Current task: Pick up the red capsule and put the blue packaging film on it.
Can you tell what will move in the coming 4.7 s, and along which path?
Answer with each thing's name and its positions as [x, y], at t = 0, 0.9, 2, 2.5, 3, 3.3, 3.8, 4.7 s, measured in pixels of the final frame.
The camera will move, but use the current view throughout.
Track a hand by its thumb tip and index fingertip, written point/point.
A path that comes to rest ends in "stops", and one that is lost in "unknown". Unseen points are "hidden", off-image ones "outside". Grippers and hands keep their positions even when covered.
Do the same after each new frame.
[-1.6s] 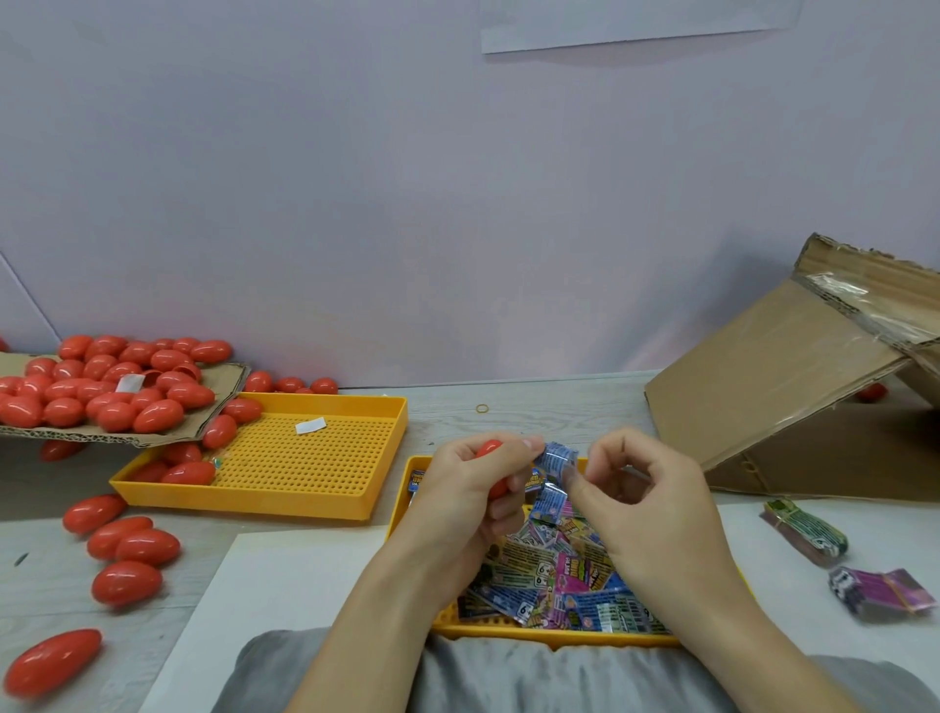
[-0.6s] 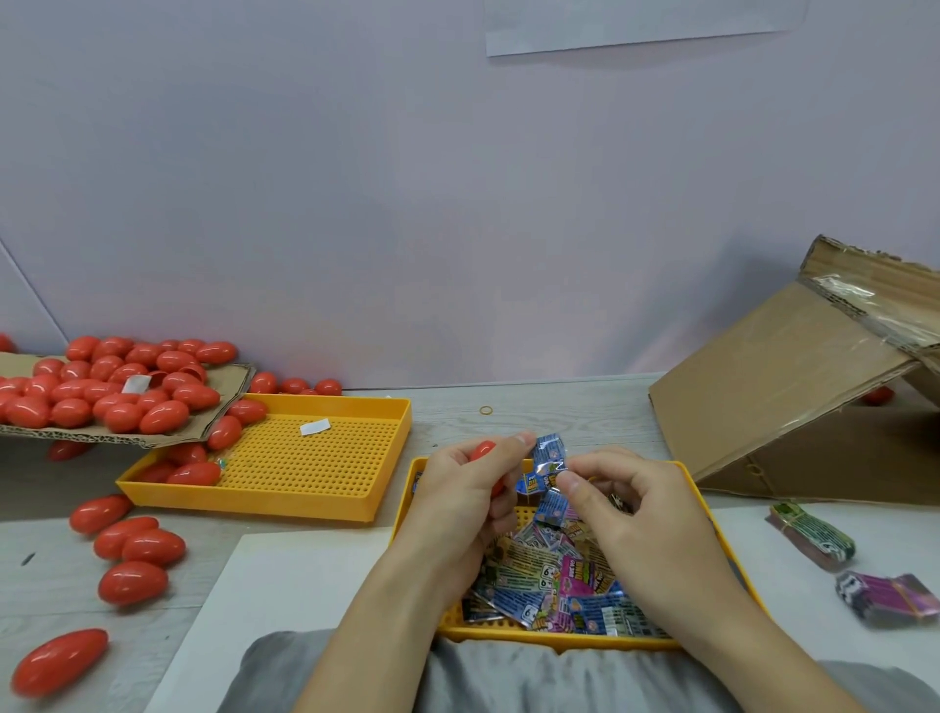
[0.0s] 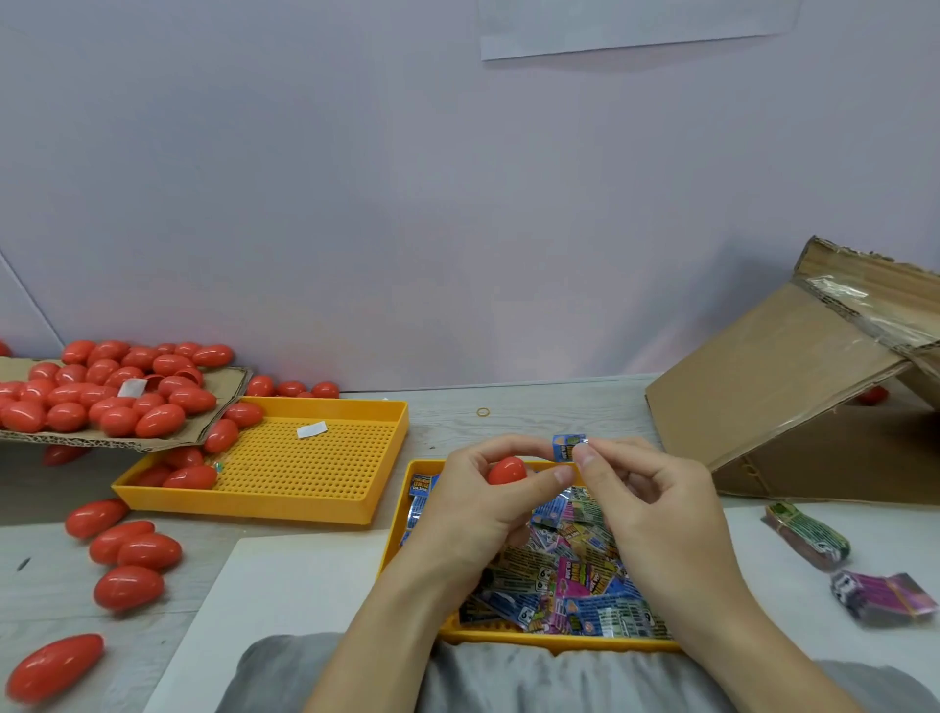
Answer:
red capsule: [507, 473] [481, 458] [520, 475] [514, 470] [500, 463] [495, 462] [500, 461] [512, 428]
blue packaging film: [568, 447] [521, 427] [560, 464] [562, 459] [563, 451] [553, 450] [562, 449] [591, 429]
left hand: [581, 479]/[572, 461] [525, 436]/[518, 433] [543, 454]/[557, 444] [542, 446]/[554, 440] [546, 445]/[552, 486] [537, 439]/[552, 465] [542, 445]/[555, 437] [493, 408]/[526, 421]
right hand: [574, 450]/[559, 449] [539, 487]/[527, 416] [578, 436]/[592, 503] [567, 459]/[575, 496] [566, 460]/[559, 481] [557, 462]/[551, 476] [567, 447]/[559, 459] [594, 434]/[586, 449]

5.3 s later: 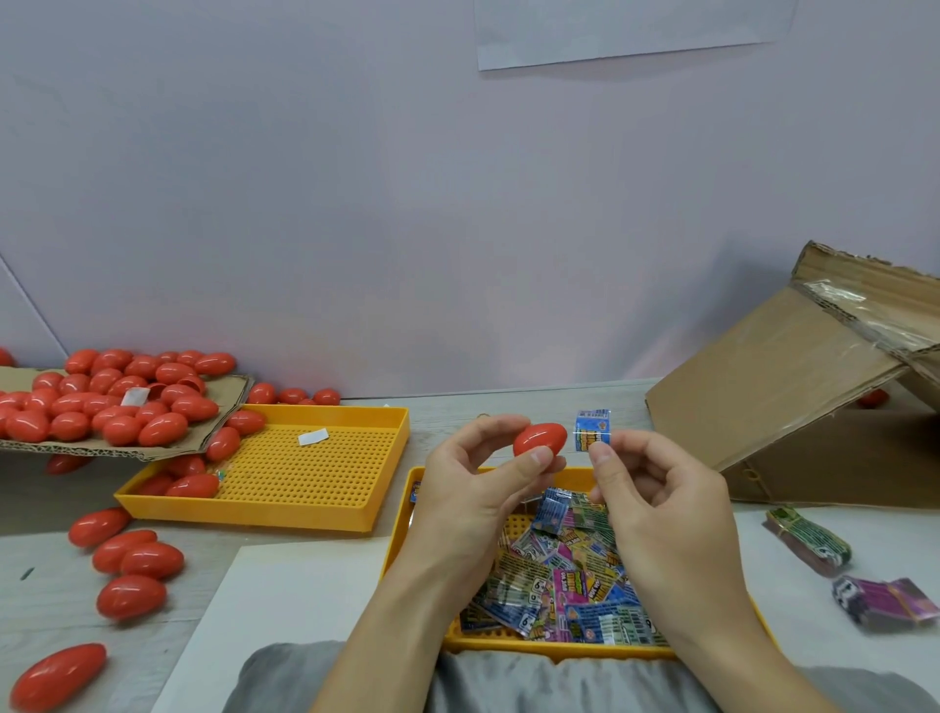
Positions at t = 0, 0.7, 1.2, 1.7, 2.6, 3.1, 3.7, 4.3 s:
red capsule: [540, 440] [549, 446] [546, 449] [560, 467] [561, 472] [552, 463] [567, 464] [565, 472]
blue packaging film: [592, 431] [570, 440] [565, 443] [581, 463] [578, 463] [575, 453] [579, 450] [571, 456]
left hand: [550, 452]/[531, 419] [568, 456]/[553, 425] [570, 464]/[542, 422] [589, 492]/[566, 436] [593, 496]/[573, 448] [579, 481]/[560, 444] [570, 451]/[567, 441] [573, 449]/[560, 451]
right hand: [591, 442]/[586, 451] [575, 456]/[580, 449] [571, 463]/[571, 447] [584, 444]/[581, 449] [583, 450]/[577, 459] [567, 488]/[569, 435] [546, 482]/[567, 432] [542, 492]/[557, 440]

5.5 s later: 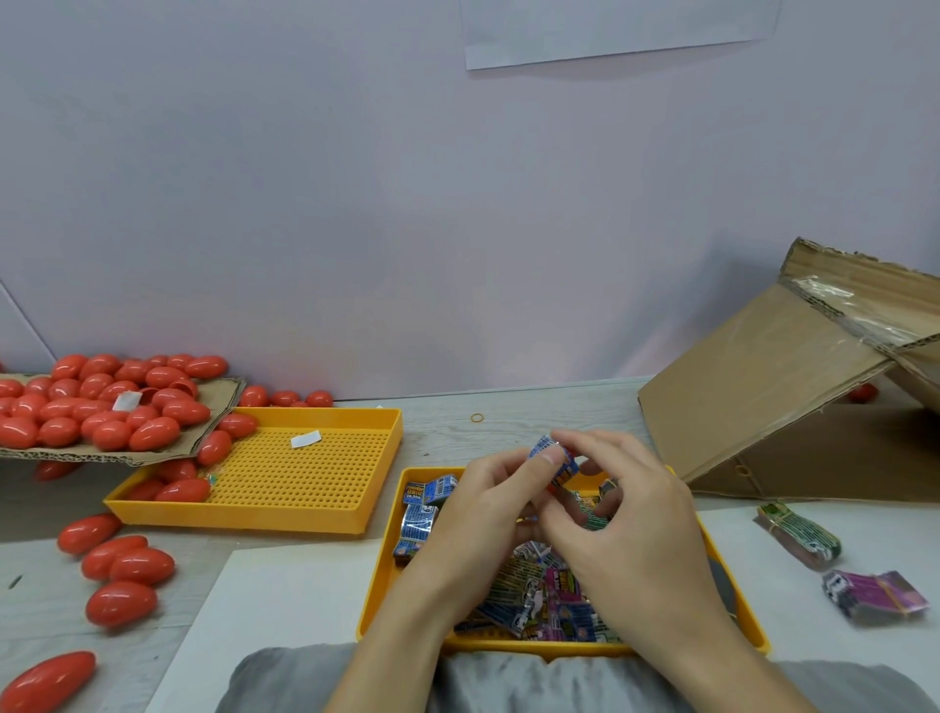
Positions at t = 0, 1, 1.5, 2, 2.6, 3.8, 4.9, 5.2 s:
blue packaging film: [555, 459] [562, 462] [565, 464] [542, 469] [544, 475] [550, 463] [555, 467] [556, 473]
left hand: [565, 450]/[592, 472] [550, 428]/[591, 472] [551, 436]/[589, 471] [579, 469]/[585, 501] [530, 443]/[571, 474] [532, 441]/[555, 460] [543, 451]/[579, 469] [550, 449]/[580, 472]
right hand: [539, 489]/[539, 432] [528, 487]/[540, 432] [535, 479]/[556, 422] [538, 500]/[540, 436] [518, 502]/[529, 435] [529, 491]/[540, 429] stops

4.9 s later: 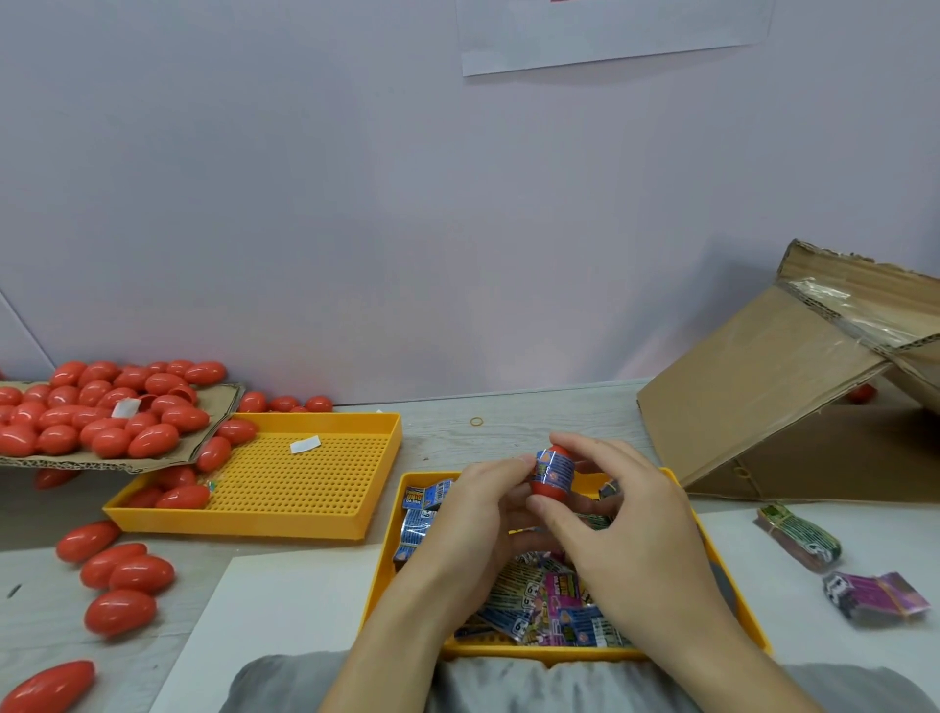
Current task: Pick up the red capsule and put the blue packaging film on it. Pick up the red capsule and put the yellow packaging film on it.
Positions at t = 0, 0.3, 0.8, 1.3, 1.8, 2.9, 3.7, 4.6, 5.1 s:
red capsule: [552, 475] [554, 480] [548, 479] [544, 469] [548, 456] [549, 452] [695, 265] hidden hidden
blue packaging film: [554, 470] [556, 477] [548, 475] [544, 463] [548, 453] [551, 450] hidden hidden hidden
red capsule: [319, 404] [319, 404] [319, 404] [319, 404] [319, 404] [319, 404] [319, 404] [319, 404] [340, 411]
left hand: [542, 455]/[578, 473] [549, 453]/[579, 476] [535, 462]/[582, 480] [544, 460]/[547, 457] [549, 449]/[534, 447] [535, 444]/[537, 446] [495, 421]/[516, 438] [356, 432]/[366, 439] [336, 396]/[322, 400]
right hand: [530, 498]/[541, 436] [527, 502]/[538, 438] [523, 504]/[534, 441] [540, 484]/[541, 434] [537, 485]/[554, 432] [541, 484]/[569, 431] [701, 253]/[680, 266] [487, 475]/[468, 492] [489, 477]/[476, 489]

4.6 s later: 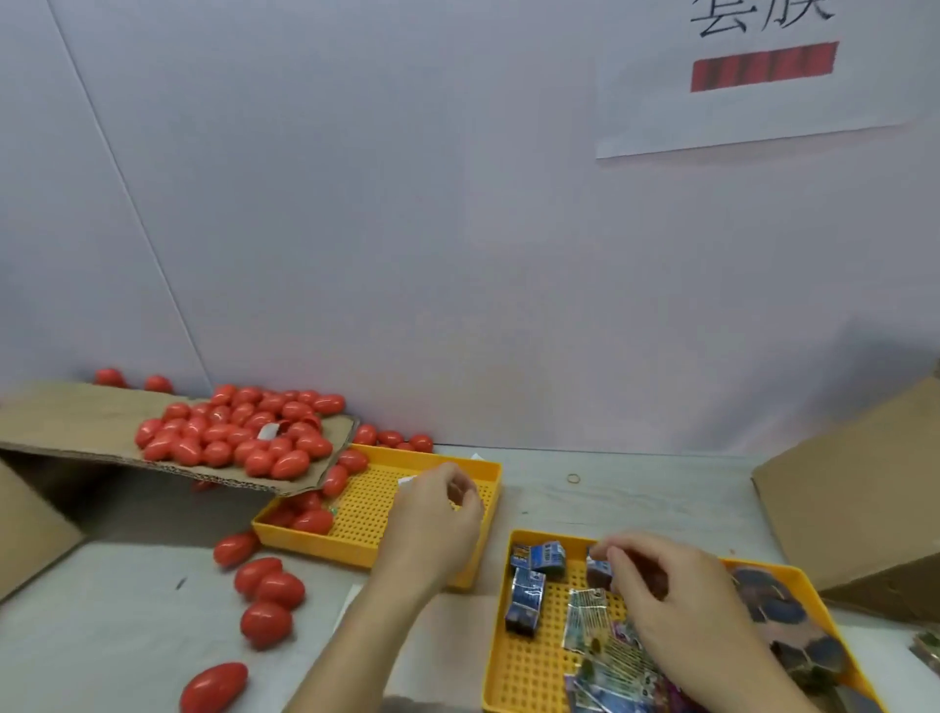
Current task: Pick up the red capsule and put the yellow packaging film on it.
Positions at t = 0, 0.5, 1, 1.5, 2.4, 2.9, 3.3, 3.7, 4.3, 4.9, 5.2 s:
red capsule: [421, 442] [447, 455] [482, 472] [533, 497] [558, 520] [561, 522] [562, 522] [564, 525] [563, 523] [572, 553] [557, 542]
yellow packaging film: hidden hidden hidden hidden hidden [606, 618] [606, 618] [616, 607] [616, 597] [623, 536] [610, 534]
left hand: [471, 484]/[480, 492] [440, 437]/[427, 440] [456, 400]/[443, 413] [540, 492]/[524, 468] [569, 521]/[561, 495] [572, 522]/[567, 499] [573, 525]/[567, 498] [574, 527]/[569, 498] [573, 524]/[570, 497] [627, 539]/[630, 550] [608, 525]/[614, 533]
right hand: [603, 550]/[587, 566] [605, 551]/[594, 564] [613, 537]/[597, 554] [597, 582]/[578, 582] [591, 641]/[595, 621] [591, 609]/[594, 597] [587, 622]/[585, 592] [588, 608]/[607, 599] [602, 579]/[599, 564] [631, 524]/[628, 496] [628, 536]/[621, 496]

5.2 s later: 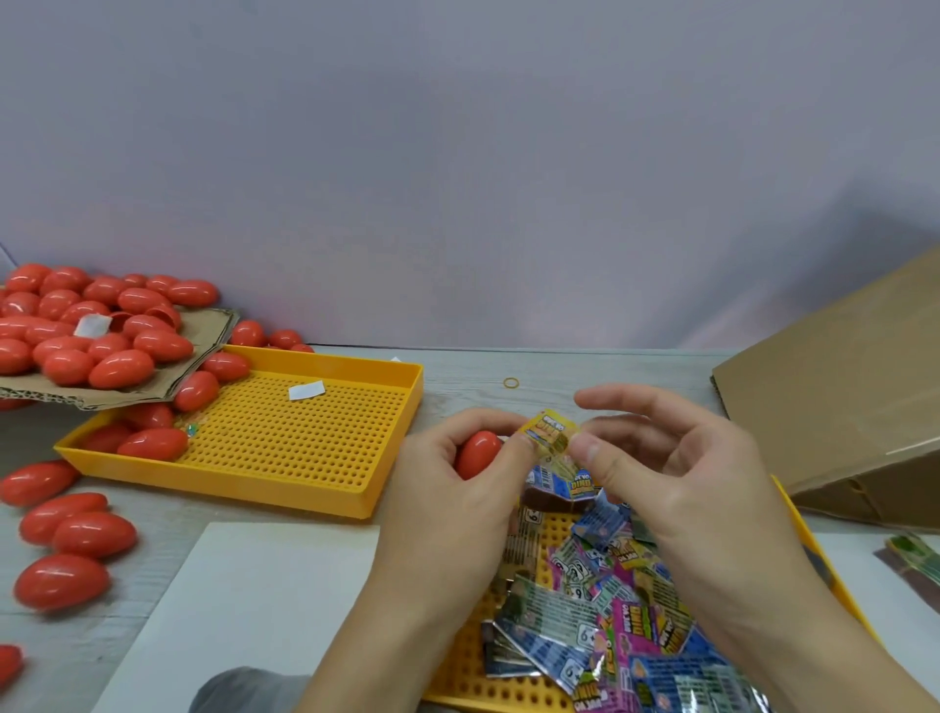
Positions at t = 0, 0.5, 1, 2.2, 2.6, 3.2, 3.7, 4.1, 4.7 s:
red capsule: [479, 456] [474, 456] [501, 467] [475, 451] [498, 436] [510, 423] [526, 416] [543, 434] [541, 439]
yellow packaging film: [552, 442] [544, 442] [577, 451] [549, 438] [580, 417] [598, 408] [605, 399] [600, 403] [567, 415]
left hand: [549, 431]/[557, 441] [531, 419]/[548, 451] [569, 441]/[572, 455] [540, 410]/[553, 418] [527, 436]/[545, 408] [540, 419]/[527, 376] [507, 402]/[535, 394] [565, 451]/[541, 408] [585, 446]/[547, 409]
right hand: [578, 444]/[570, 391] [546, 453]/[548, 396] [582, 423]/[592, 370] [553, 462]/[542, 442] [599, 426]/[574, 418] [620, 397]/[608, 382] [622, 393]/[616, 387] [624, 394]/[619, 374] [588, 413]/[583, 394]

